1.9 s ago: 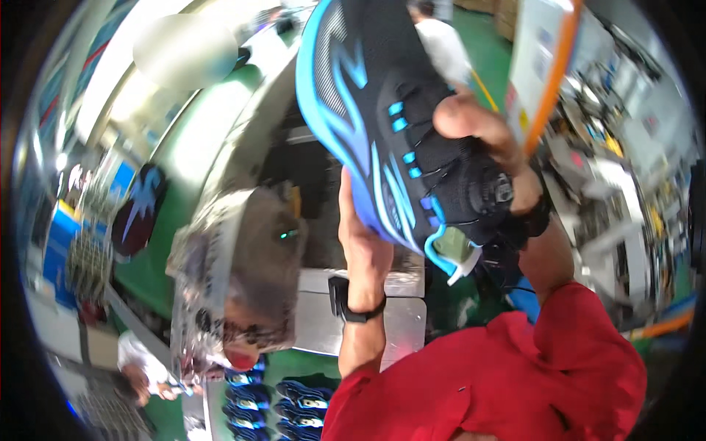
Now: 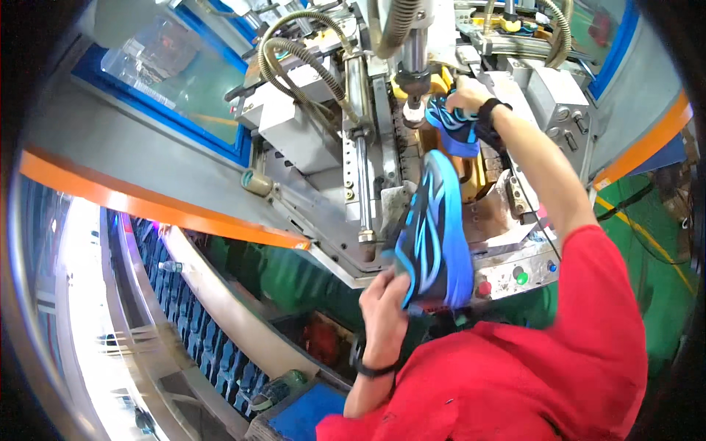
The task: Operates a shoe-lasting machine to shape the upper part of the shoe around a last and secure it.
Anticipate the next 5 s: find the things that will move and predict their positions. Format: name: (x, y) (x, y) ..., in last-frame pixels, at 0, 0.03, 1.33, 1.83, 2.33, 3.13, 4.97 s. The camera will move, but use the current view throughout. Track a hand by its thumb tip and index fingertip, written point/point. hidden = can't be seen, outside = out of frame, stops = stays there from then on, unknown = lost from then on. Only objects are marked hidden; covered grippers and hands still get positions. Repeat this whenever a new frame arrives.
black and blue sneaker: (453, 123) (449, 125) (460, 264) hidden hidden hidden hidden
black and blue sneaker: (434, 234) (425, 245) outside outside outside outside outside
black and blue sneaker: hidden hidden hidden hidden outside outside (448, 117)
left hand: (405, 280)/(406, 267) (395, 297)/(398, 283) outside outside outside outside (387, 290)/(386, 275)
right hand: (457, 107)/(465, 95) (449, 108)/(457, 98) (295, 354)/(284, 353) unknown

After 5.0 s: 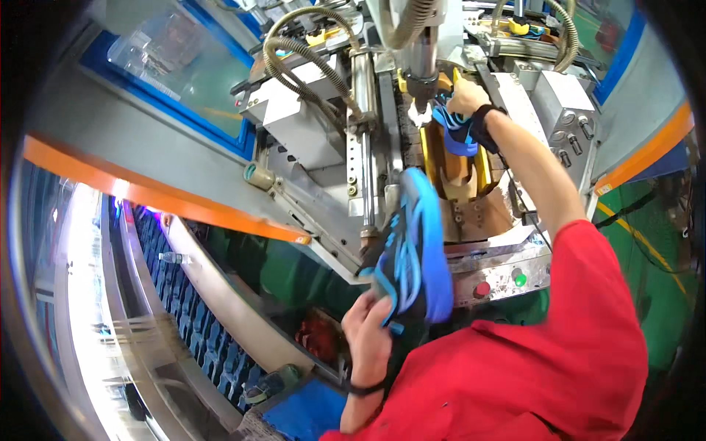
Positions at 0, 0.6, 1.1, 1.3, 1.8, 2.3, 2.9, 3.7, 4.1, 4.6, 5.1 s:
black and blue sneaker: (455, 126) (450, 147) (450, 147) (450, 147) hidden hidden hidden hidden hidden hidden hidden
black and blue sneaker: (411, 251) (372, 389) outside outside outside outside outside stops
black and blue sneaker: hidden hidden hidden hidden outside outside hidden (359, 383) (528, 197) (573, 140) (448, 123)
black and blue sneaker: hidden hidden hidden hidden hidden hidden hidden (531, 152) (531, 152) (452, 114) (387, 249)
left hand: (388, 300)/(387, 285) (390, 410)/(384, 403) outside outside outside outside outside (355, 412)/(328, 369) (469, 199)/(456, 184) (438, 127)/(432, 134) (365, 305)/(368, 293)
right hand: (454, 103)/(461, 96) (424, 276)/(420, 273) (380, 289)/(373, 285) (268, 370)/(257, 372) unknown

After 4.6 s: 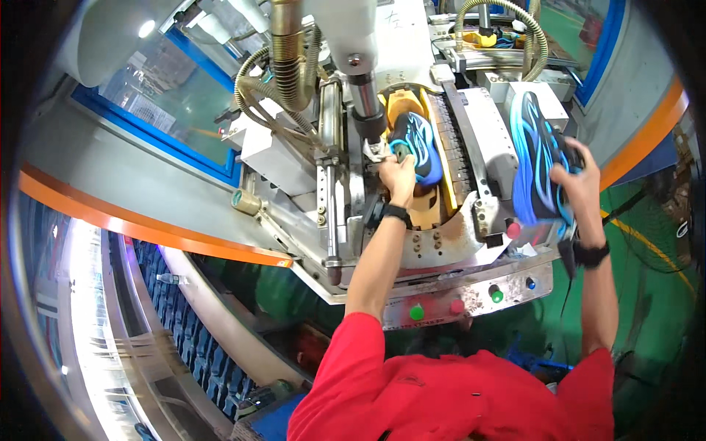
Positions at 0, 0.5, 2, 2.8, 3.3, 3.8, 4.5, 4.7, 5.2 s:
black and blue sneaker: (542, 163) (421, 152) (424, 164) hidden hidden hidden hidden hidden hidden
black and blue sneaker: (417, 149) (348, 288) (355, 368) outside outside outside outside stops
black and blue sneaker: hidden hidden hidden hidden hidden outside outside outside (369, 303)
left hand: (410, 158)/(405, 165) (339, 330)/(343, 318) (348, 399)/(349, 390) outside outside outside outside outside (378, 369)/(351, 334)
right hand: (554, 167)/(563, 142) (411, 138)/(422, 124) (347, 12)/outside (318, 205)/(311, 187) outside unknown

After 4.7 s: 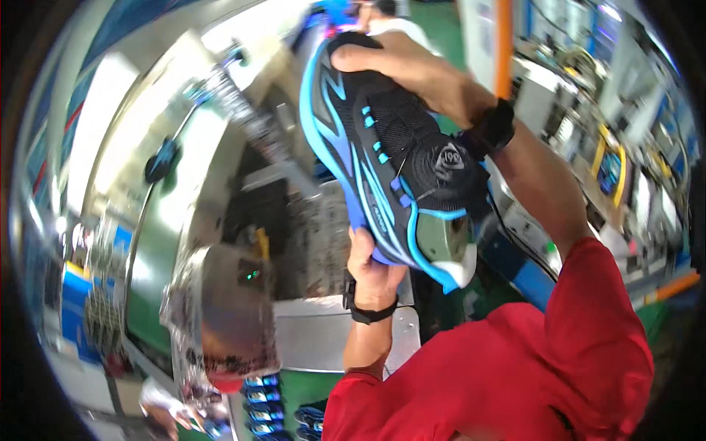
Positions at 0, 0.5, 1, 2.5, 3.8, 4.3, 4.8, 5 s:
black and blue sneaker: (386, 160) (584, 191) (649, 235) (599, 173) hidden hidden hidden hidden
black and blue sneaker: (609, 171) (609, 171) (613, 168) (536, 205) (363, 381) (315, 402) stops
left hand: (348, 236)/(373, 184) (601, 202)/(588, 182) (615, 179)/(605, 172) (526, 239)/(526, 216) (365, 392)/(362, 397) (330, 397)/(331, 405) stops
right hand: (344, 60)/(339, 50) (610, 202)/(612, 190) (657, 241)/(666, 234) (529, 245)/(530, 236) (449, 136)/(445, 126) (118, 252)/(99, 260) unknown

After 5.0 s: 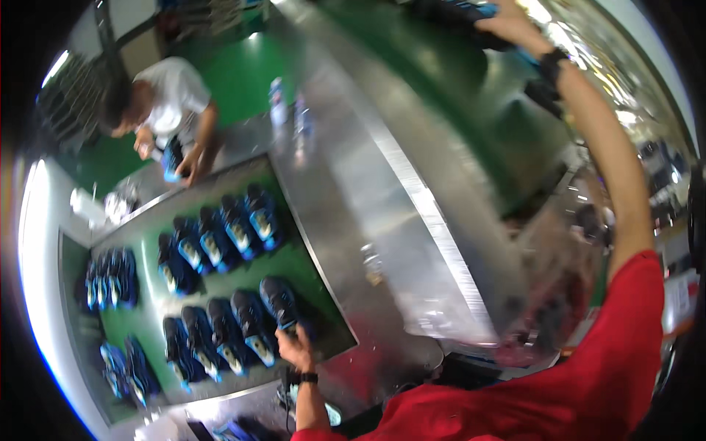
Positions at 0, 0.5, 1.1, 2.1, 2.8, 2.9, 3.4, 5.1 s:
black and blue sneaker: hidden hidden hidden outside (584, 419) (573, 413) (503, 417) (301, 297)
black and blue sneaker: (282, 306) (274, 319) stops
black and blue sneaker: (458, 18) (591, 88) (585, 399) outside (546, 440) (558, 440) outside hidden
left hand: (297, 326)/(285, 329) (433, 344)/(433, 333) (591, 406)/(586, 406) (557, 440)/(557, 438) (563, 410)/(563, 404) (549, 408)/(547, 403) (476, 420)/(471, 415) (322, 323)/(302, 320)
right hand: (481, 24)/(487, 10) (637, 93)/(630, 85) (605, 422)/(611, 408) unknown

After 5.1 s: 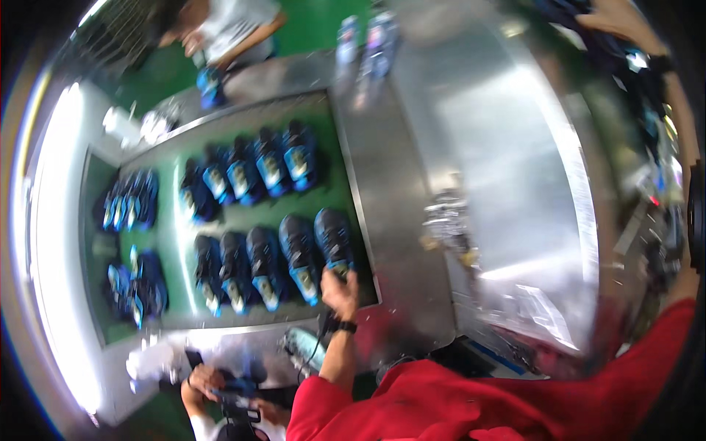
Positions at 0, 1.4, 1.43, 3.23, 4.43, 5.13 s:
black and blue sneaker: (335, 243) hidden hidden (331, 269) stops
black and blue sneaker: hidden outside outside outside (341, 186) (301, 179)
black and blue sneaker: (585, 28) outside outside outside hidden hidden
black and blue sneaker: hidden hidden hidden hidden (621, 95) (671, 161)
left hand: (351, 273)/(331, 266) outside outside (488, 426)/(490, 419) (326, 184)/(316, 189) (466, 335)/(467, 319)
right hand: (578, 1)/outside outside outside (488, 420)/(488, 420) (639, 86)/(633, 78) unknown

